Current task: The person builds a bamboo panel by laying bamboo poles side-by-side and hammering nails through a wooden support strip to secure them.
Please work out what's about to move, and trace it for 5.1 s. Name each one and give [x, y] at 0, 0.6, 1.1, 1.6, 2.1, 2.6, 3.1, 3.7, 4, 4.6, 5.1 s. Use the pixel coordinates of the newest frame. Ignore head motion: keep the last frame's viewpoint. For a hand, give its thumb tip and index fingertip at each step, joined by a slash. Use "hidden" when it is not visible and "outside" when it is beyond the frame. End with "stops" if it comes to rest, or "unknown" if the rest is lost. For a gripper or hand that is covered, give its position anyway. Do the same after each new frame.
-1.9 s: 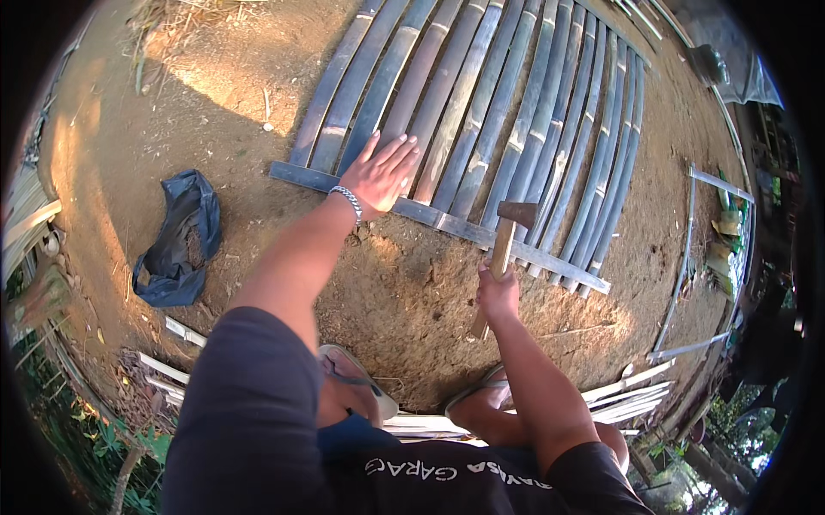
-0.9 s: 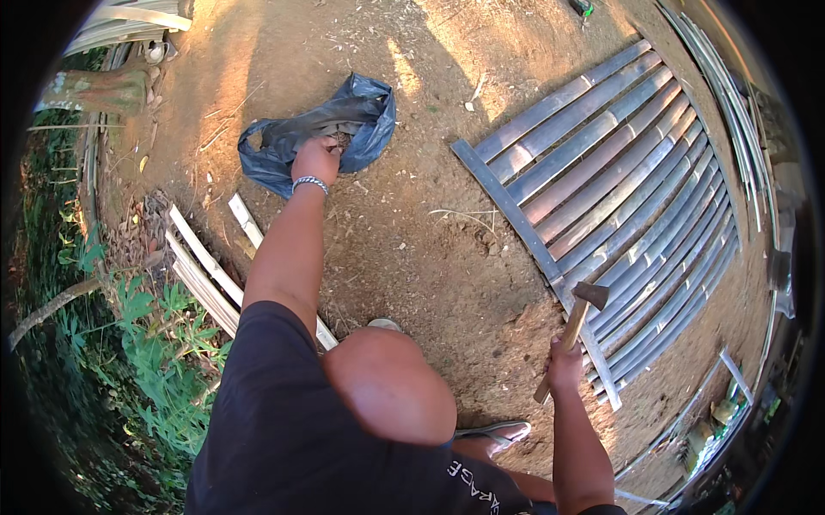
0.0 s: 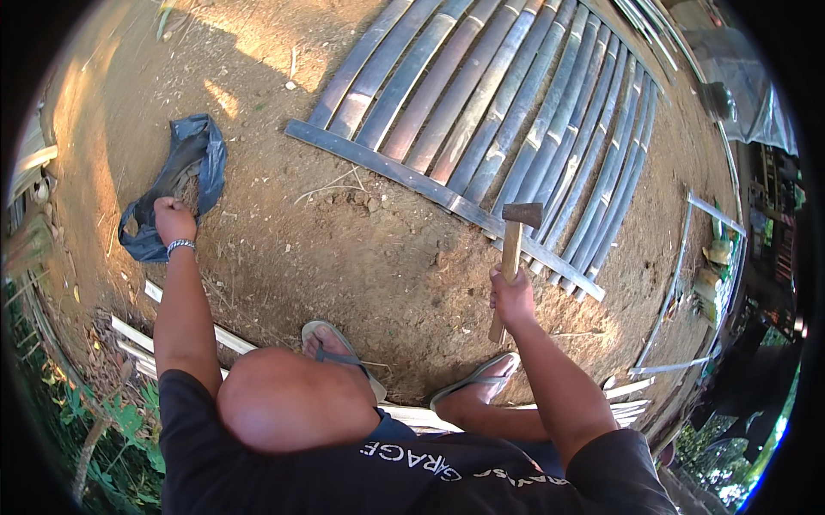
wooden-handled hammer: [512, 245] [502, 247] [550, 234] [543, 229] [546, 230] [545, 232] [550, 229] [527, 218] [520, 218] [492, 215] [515, 172]
small metal nail: hidden hidden hidden hidden hidden hidden hidden [424, 180] [442, 183] [436, 189] [436, 165]
left hand: [176, 199]/[173, 200] [164, 200]/[158, 198] [326, 190]/[335, 173] [370, 175]/[384, 155] [370, 174]/[382, 157] [369, 174]/[380, 157] [384, 170]/[391, 153] [422, 179]/[421, 175] [438, 184]/[439, 177] [436, 189]/[431, 184] [436, 164]/[431, 163]
right hand: [491, 271]/[497, 272] [483, 277]/[491, 273] [539, 269]/[553, 259] [543, 266]/[551, 255] [541, 265]/[552, 254] [539, 266]/[551, 257] [537, 263]/[550, 259] [510, 244]/[521, 245] [499, 244]/[509, 241] [481, 246]/[492, 242] [487, 189]/[493, 192]

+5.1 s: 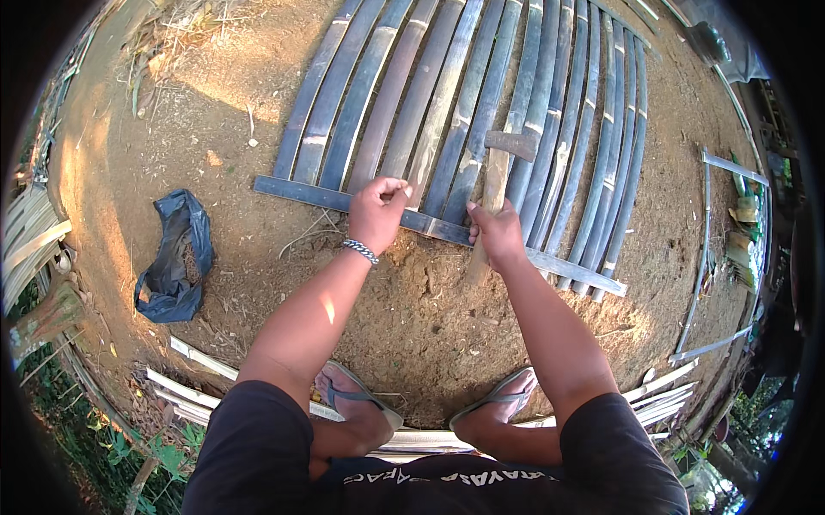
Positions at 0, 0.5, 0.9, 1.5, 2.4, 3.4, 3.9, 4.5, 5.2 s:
wooden-handled hammer: [496, 178] [499, 192] [495, 193] [492, 192] [492, 190] [474, 249] [472, 249] [484, 214] [481, 198]
small metal nail: [409, 191] [410, 179] [419, 197] [433, 225] [434, 225] [434, 223] [436, 223] [435, 223] [428, 230]
left hand: [408, 190]/[404, 190] [408, 180]/[406, 180] [416, 200]/[412, 201] [430, 231]/[428, 229] [432, 229]/[431, 229] [429, 234]/[432, 232] [427, 235]/[433, 228] [431, 230]/[431, 232] [400, 236]/[420, 200]
right hand: [468, 204]/[478, 204] [466, 217]/[475, 219] [463, 217]/[473, 215] [461, 217]/[472, 215] [461, 221]/[473, 217] [488, 277]/[486, 251] [491, 279]/[485, 253] [478, 249]/[485, 231] [473, 237]/[478, 227]

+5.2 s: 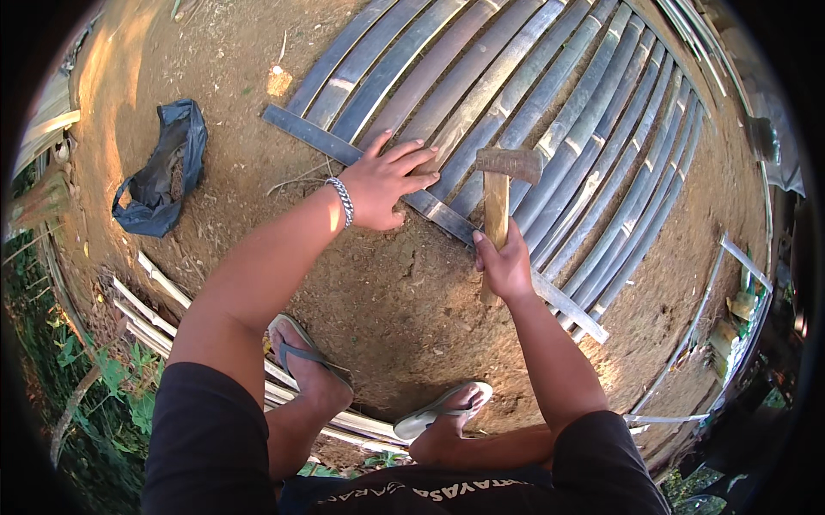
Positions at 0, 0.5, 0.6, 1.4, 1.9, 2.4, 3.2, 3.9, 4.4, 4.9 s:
wooden-handled hammer: [496, 197] [497, 194] [496, 194] [491, 204] [455, 241] [447, 261] [476, 326] [480, 271] [484, 305] [516, 267]
left hand: [400, 209]/[433, 178] [410, 219]/[438, 181] [411, 220]/[437, 182] [420, 205]/[448, 182] [423, 203]/[445, 189] stops
right hand: [475, 234]/[484, 225] [475, 233]/[484, 223] [474, 233]/[484, 223] [472, 242]/[482, 235] [471, 287]/[475, 257] [470, 299]/[464, 264] [463, 305]/[464, 282] [467, 292]/[476, 274] [459, 294]/[468, 274] [484, 286]/[490, 274]

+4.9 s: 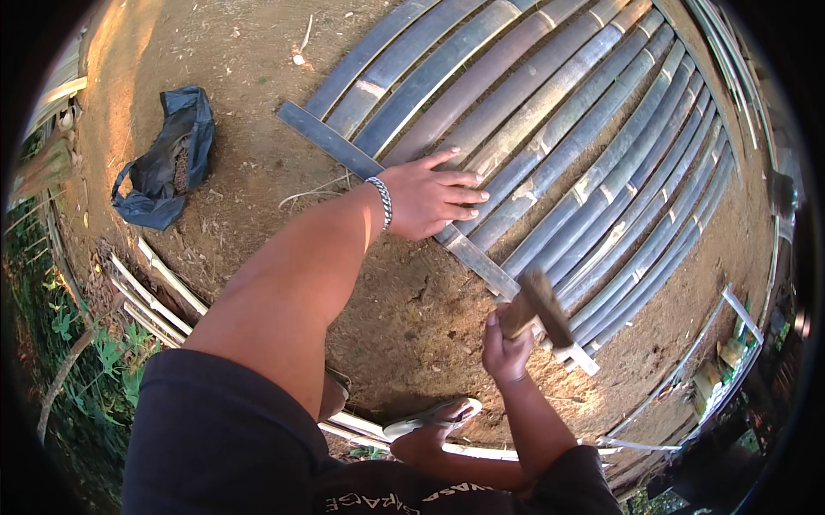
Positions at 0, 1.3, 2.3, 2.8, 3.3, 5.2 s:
wooden-handled hammer: [526, 310] [442, 338] stops
left hand: [446, 224]/[469, 215] [442, 207]/[468, 202] [315, 302]/[315, 297] [186, 173]/[186, 171] [197, 160]/[197, 157] [187, 155]/[183, 160]
right hand: [490, 317]/[498, 306] [458, 284]/[468, 284] [418, 337]/[408, 320] [481, 352]/[478, 343] [449, 356]/[456, 338] [438, 342]/[444, 335]

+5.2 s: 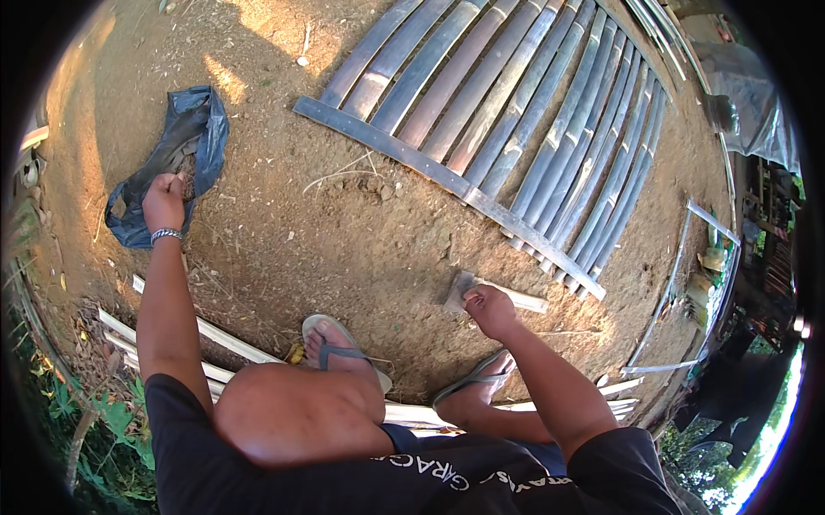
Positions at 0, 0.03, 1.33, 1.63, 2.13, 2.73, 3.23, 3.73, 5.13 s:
left hand: [180, 174]/[174, 182] [177, 175]/[172, 183] [183, 177]/[181, 178] [184, 182]/[184, 182] [191, 194]/[190, 180] [182, 190]/[180, 179] [187, 181]/[181, 176] [185, 183]/[180, 173] [461, 164]/[464, 149]
right hand: [464, 303]/[467, 298] [463, 303]/[466, 298] [467, 296]/[477, 298] [468, 296]/[477, 297] [469, 296]/[479, 298] [468, 296]/[479, 298] [469, 296]/[479, 298] [470, 297]/[480, 298] [462, 238]/[484, 198]

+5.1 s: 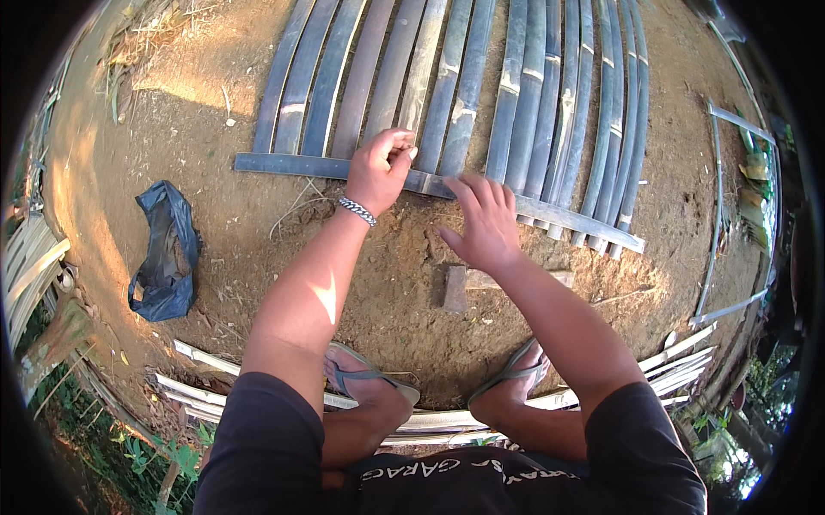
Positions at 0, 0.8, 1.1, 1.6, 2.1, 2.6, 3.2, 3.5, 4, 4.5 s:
wooden-handled hammer: [480, 282] [480, 282] [480, 282] [480, 282] [480, 282] [480, 282] [491, 286] [488, 285] [473, 204] [498, 181]
small metal nail: [414, 149] [423, 168] [424, 172] [425, 178] stops
left hand: [413, 152]/[411, 135] [422, 167]/[419, 163] [421, 172]/[418, 168] [420, 178]/[418, 173] [422, 183]/[422, 177] stops
right hand: [444, 230]/[450, 180] [431, 202]/[425, 156] stops

